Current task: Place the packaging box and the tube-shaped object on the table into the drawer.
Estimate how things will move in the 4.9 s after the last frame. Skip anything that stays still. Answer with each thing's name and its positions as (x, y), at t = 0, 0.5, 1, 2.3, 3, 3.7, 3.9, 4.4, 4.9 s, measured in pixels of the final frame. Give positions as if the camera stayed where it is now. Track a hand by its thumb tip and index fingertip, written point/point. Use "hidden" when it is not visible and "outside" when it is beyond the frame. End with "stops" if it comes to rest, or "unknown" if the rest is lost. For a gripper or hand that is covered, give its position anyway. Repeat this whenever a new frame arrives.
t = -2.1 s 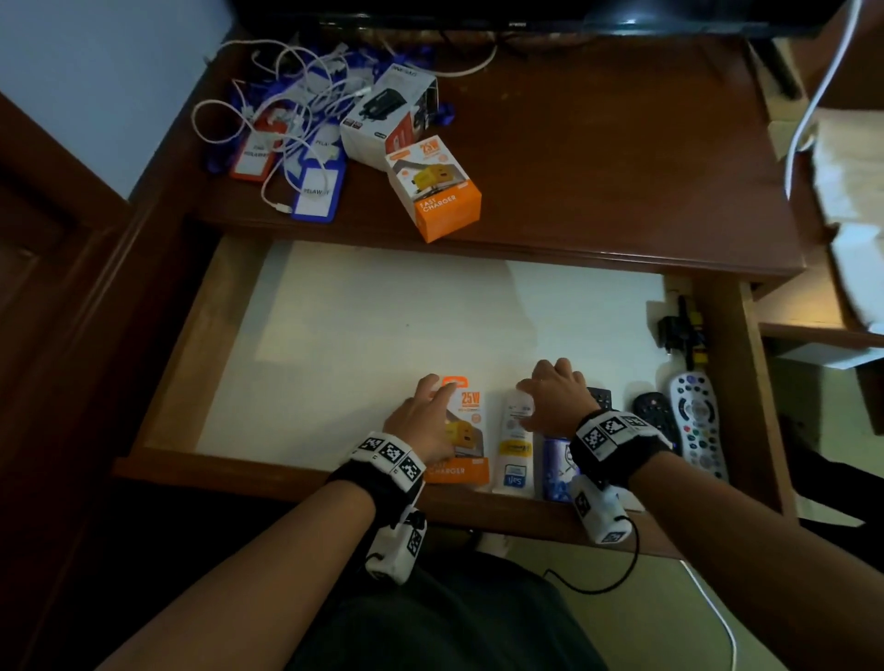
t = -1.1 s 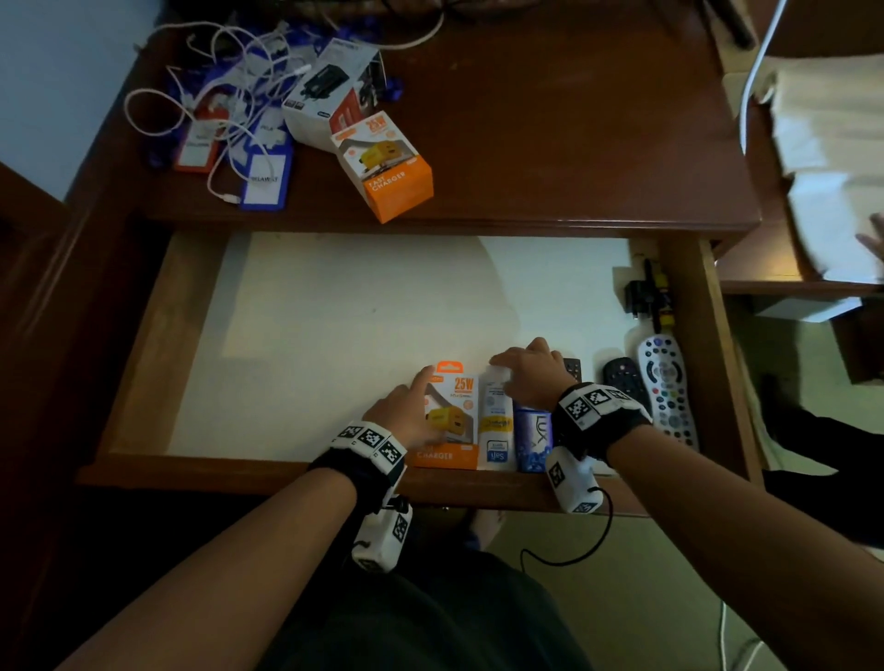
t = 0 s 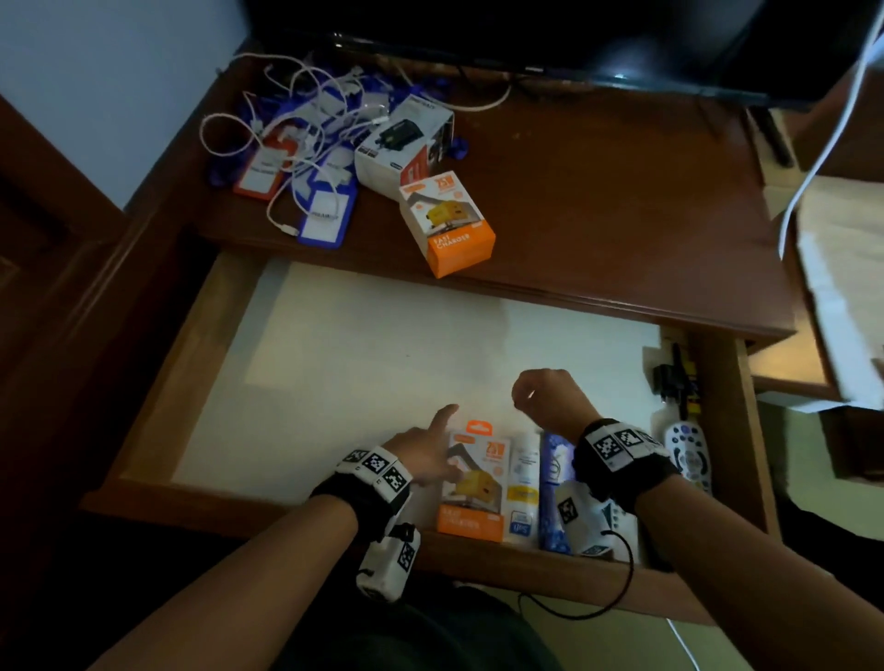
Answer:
orange and white charger box: (446, 223) (453, 218) (482, 229) (486, 282) (408, 386) (400, 432) (401, 470) (410, 458) (410, 458)
white box with black charger picture: (403, 145) (403, 145) (403, 145) (395, 238) (352, 364) (349, 400) (361, 409) (350, 431) (359, 451)
left hand: (462, 477)/(455, 403) (451, 242)/(448, 205) (472, 257)/(471, 185) (378, 272)/(360, 237) (358, 403)/(332, 361) (355, 467)/(325, 381) (364, 478)/(342, 390) (364, 458)/(330, 400) (370, 489)/(333, 417)
right hand: (522, 395)/(519, 401) (489, 313)/(525, 257) (460, 273)/(513, 224) (461, 291)/(515, 265) (389, 391)/(440, 359) (411, 406)/(407, 374) (420, 431)/(405, 408) (459, 429)/(469, 429) (467, 427)/(476, 431)

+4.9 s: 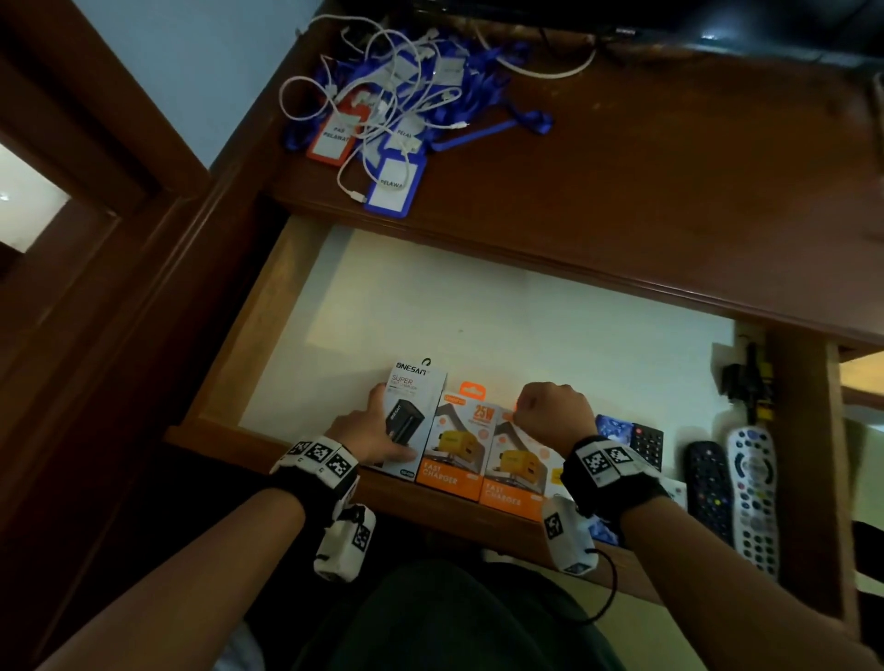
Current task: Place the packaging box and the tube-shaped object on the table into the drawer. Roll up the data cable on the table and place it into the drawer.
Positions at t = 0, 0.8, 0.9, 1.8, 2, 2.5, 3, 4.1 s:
white box with black charger picture: (409, 418) (407, 396) stops
white data cable: (369, 86) (369, 86) (369, 86) (345, 39) outside (508, 33) (617, 143) (563, 135)
left hand: (418, 455)/(387, 383) (376, 273)/(372, 264) (359, 216)/(358, 205) outside/(272, 22) outside outside (431, 50)/(414, 73) (468, 101)/(465, 114)
right hand: (518, 407)/(527, 412) (503, 271)/(522, 259) (494, 239)/(527, 221) (450, 244)/(479, 232) (430, 221)/(456, 213) outside (856, 292)/(834, 293) (663, 156)/(650, 175)

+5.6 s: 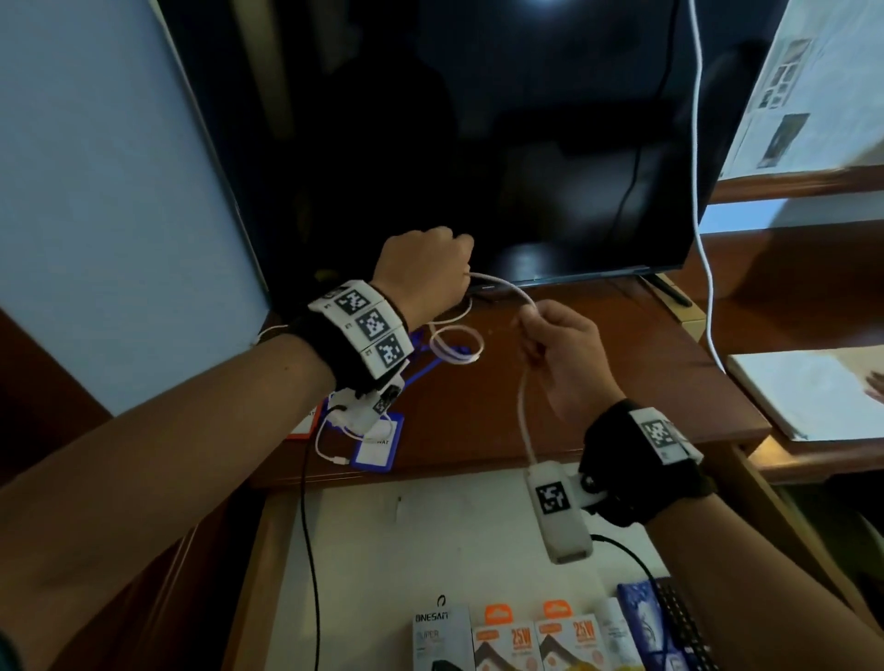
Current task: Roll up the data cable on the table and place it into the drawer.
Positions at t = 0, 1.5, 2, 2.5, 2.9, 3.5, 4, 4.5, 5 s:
white data cable: (504, 284) (547, 373) (543, 350) (463, 400) (513, 391) (478, 349) (381, 418) (397, 386) (398, 395)
left hand: (469, 258)/(462, 253) (477, 424)/(474, 445) (392, 407)/(392, 417) (431, 368)/(444, 390) (480, 407)/(475, 429) (365, 326)/(379, 356) (367, 344)/(377, 378) (372, 348)/(393, 394) (394, 351)/(403, 395)
right hand: (524, 313)/(519, 329) (590, 370)/(600, 367) (632, 333)/(654, 324) (458, 407)/(448, 365) (541, 393)/(557, 390) (545, 393)/(560, 397) (425, 428)/(419, 451) (436, 364)/(429, 395) (431, 377)/(412, 376)

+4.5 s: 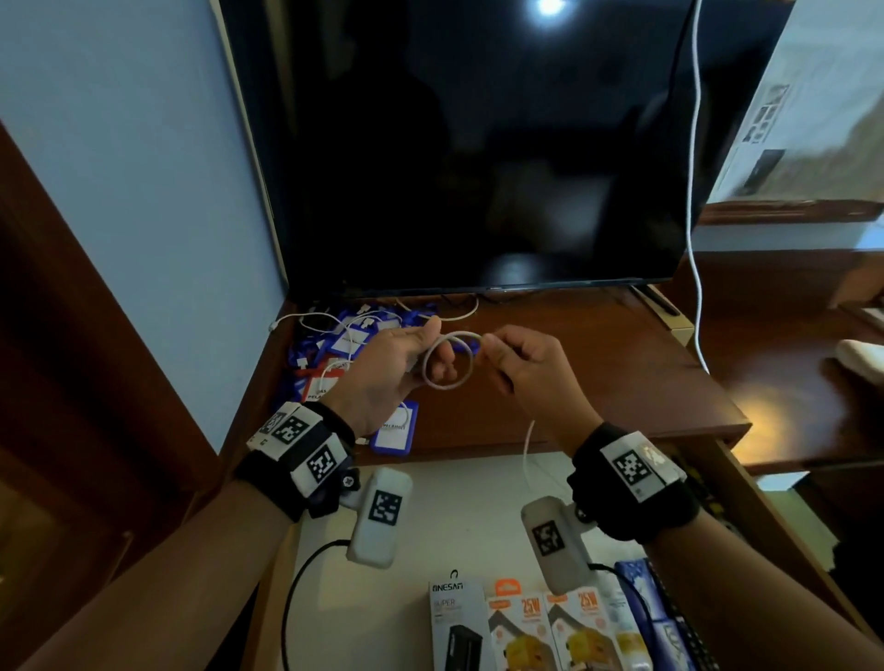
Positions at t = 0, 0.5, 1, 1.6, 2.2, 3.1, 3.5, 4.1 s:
white data cable: (453, 354) (455, 361) (453, 328) (419, 315) (462, 362) (424, 324) (419, 320) (457, 345)
left hand: (431, 320)/(449, 361) (453, 322)/(462, 361) (420, 311)/(403, 337) (368, 282)/(384, 298) (447, 329)/(467, 362) (377, 300)/(396, 324) (383, 284)/(403, 312) (441, 321)/(464, 359)
right hand: (488, 337)/(481, 363) (484, 348)/(468, 345) (516, 374)/(530, 378) (477, 408)/(485, 430) (486, 352)/(499, 392) (522, 394)/(534, 402) (458, 413)/(460, 422) (484, 321)/(482, 343)

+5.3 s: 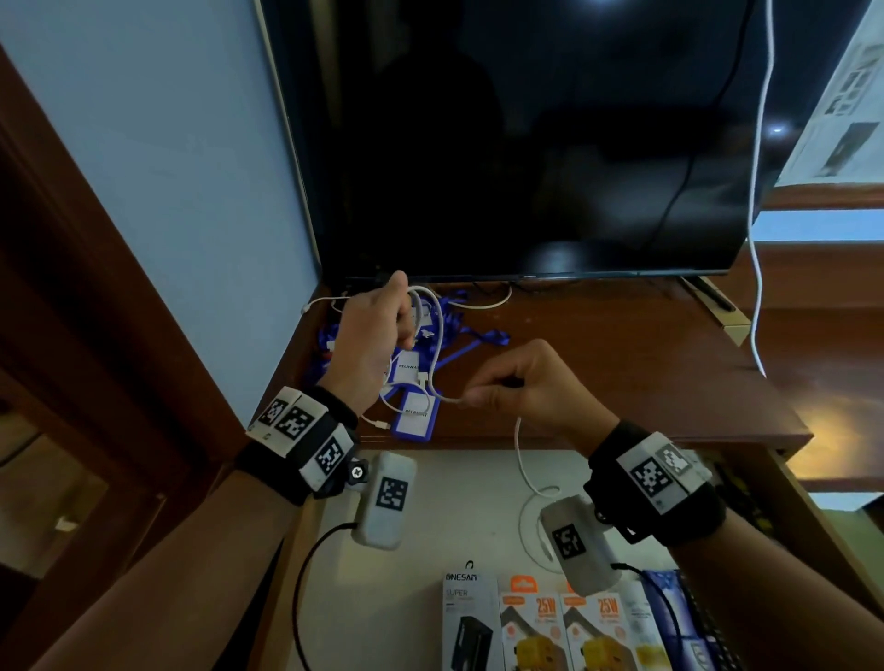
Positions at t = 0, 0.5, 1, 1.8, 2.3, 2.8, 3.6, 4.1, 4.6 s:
white data cable: (432, 318) (471, 360) (448, 341) (428, 362) (473, 371) (452, 358) (465, 371) (443, 347) (424, 329)
left hand: (400, 277)/(399, 321) (465, 329)/(468, 374) (432, 312)/(417, 335) (405, 311)/(433, 337) (458, 344)/(483, 377) (431, 318)/(452, 361) (469, 341)/(453, 397) (425, 312)/(416, 358) (399, 305)/(410, 333)
right hand: (462, 396)/(460, 401) (495, 319)/(490, 334) (514, 367)/(517, 385) (464, 385)/(462, 402) (515, 315)/(497, 340) (499, 335)/(488, 359) (472, 363)/(457, 374) (489, 374)/(489, 371) (490, 409)/(487, 414)

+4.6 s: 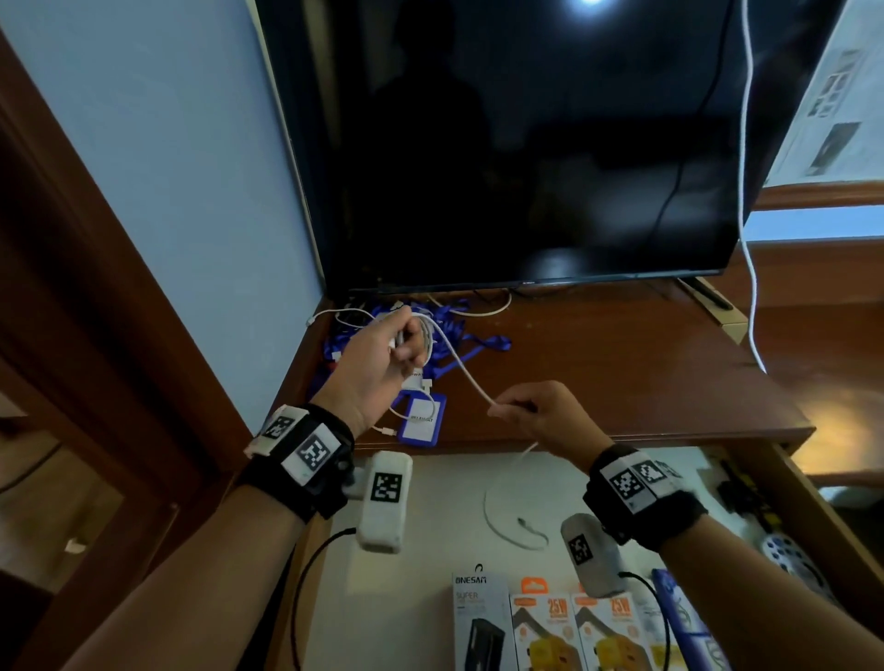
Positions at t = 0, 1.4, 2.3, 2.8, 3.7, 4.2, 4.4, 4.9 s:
white data cable: (427, 332) (438, 326) (405, 301) (481, 343) (484, 340) (512, 355) (522, 345) (561, 292)
left hand: (402, 310)/(414, 336) (412, 315)/(429, 340) (375, 293)/(392, 310) (469, 332)/(484, 361) (469, 306)/(476, 354) (513, 330)/(512, 371) (500, 306)/(505, 350) (529, 264)/(537, 296)
right hand: (494, 408)/(491, 414) (523, 411)/(522, 423) (507, 394)/(508, 403) (524, 347)/(522, 371) (496, 339)/(496, 346) (516, 353)/(514, 358) (548, 352)/(555, 353) (608, 354)/(620, 364)

